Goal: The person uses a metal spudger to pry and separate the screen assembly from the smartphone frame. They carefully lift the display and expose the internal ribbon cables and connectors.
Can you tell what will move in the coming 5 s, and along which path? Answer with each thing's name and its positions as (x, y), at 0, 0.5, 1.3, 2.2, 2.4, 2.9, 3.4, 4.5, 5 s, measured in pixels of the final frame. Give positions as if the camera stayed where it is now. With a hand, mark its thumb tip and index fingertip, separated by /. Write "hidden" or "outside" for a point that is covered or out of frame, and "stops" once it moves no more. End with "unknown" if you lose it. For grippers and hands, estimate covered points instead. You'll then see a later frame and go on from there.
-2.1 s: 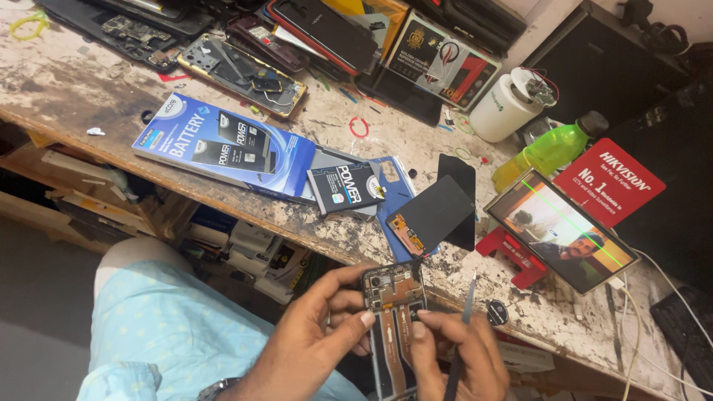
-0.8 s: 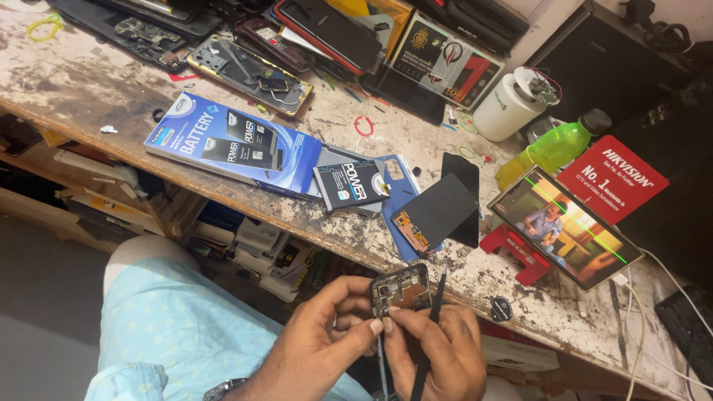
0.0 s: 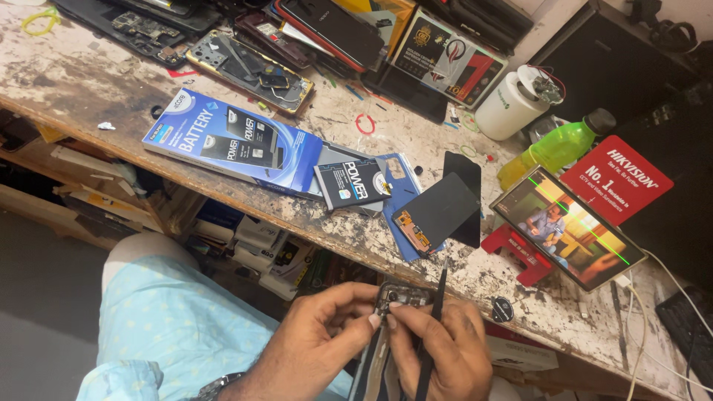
opened smartphone with exposed circuitry: (390, 329) (382, 336) (386, 342) (379, 322) (384, 315) (400, 298) (393, 296) (401, 314) (402, 316)
black metal tweezers: (432, 332) (425, 331) (452, 331) (418, 330) (427, 336) (426, 338) (415, 338) (440, 327) (441, 331)
left hand: (374, 322)/(387, 304) (374, 318)/(388, 309) (370, 315)/(380, 308) (369, 319)/(379, 301) (372, 316)/(380, 303) (373, 312)/(376, 273) (369, 313)/(370, 280) stops
right hand: (391, 321)/(400, 304) (394, 328)/(393, 304) (401, 319)/(419, 301) (388, 321)/(394, 307) (395, 318)/(403, 308) (391, 320)/(400, 310) (380, 320)/(389, 307) (390, 318)/(417, 308) (395, 322)/(416, 311)

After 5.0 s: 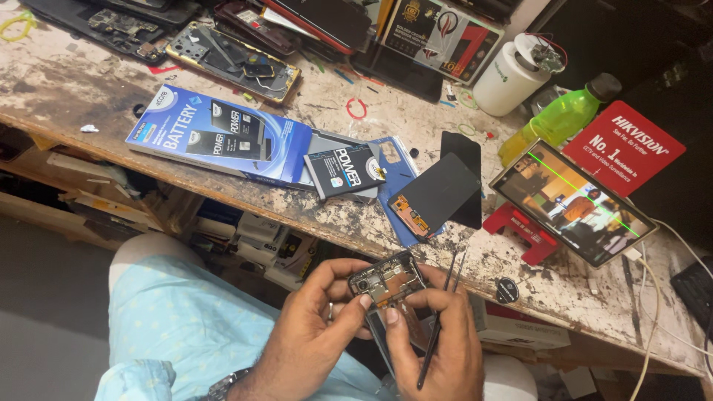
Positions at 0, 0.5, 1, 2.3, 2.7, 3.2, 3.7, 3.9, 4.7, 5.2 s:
opened smartphone with exposed circuitry: (400, 305) (400, 313) (401, 316) (405, 325) (406, 330) (404, 319) (398, 313) stops
black metal tweezers: (440, 319) (442, 322) (439, 319) (445, 317) (444, 322) (439, 337) (429, 341) (432, 337) stops
left hand: (364, 301)/(369, 273) (367, 307)/(375, 277) (367, 313)/(378, 280) (375, 317)/(386, 286) (378, 331)/(388, 293) (373, 322)/(380, 285) (375, 324)/(381, 284) (375, 323)/(383, 286) (374, 324)/(379, 282) (371, 321)/(378, 280)
right hand: (393, 311)/(414, 299) (395, 318)/(417, 302) (388, 319)/(413, 300) (394, 318)/(423, 307) (394, 323)/(424, 314) (390, 329)/(410, 308) (384, 335)/(389, 320) stops

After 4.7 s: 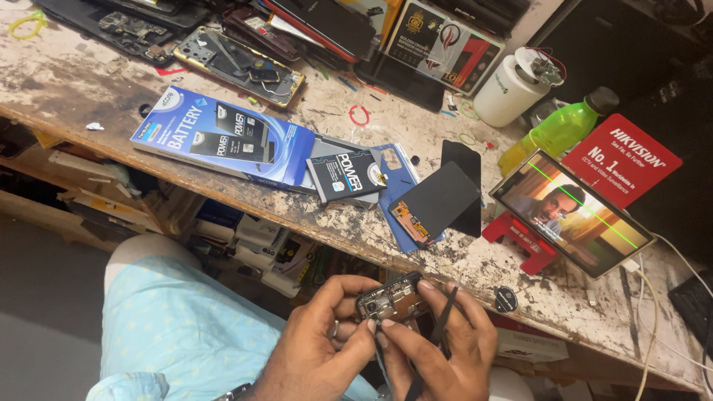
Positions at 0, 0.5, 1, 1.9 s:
right hand: (382, 338)/(390, 328) (379, 336)/(387, 327) (378, 335)/(389, 328) (387, 324)/(411, 308)

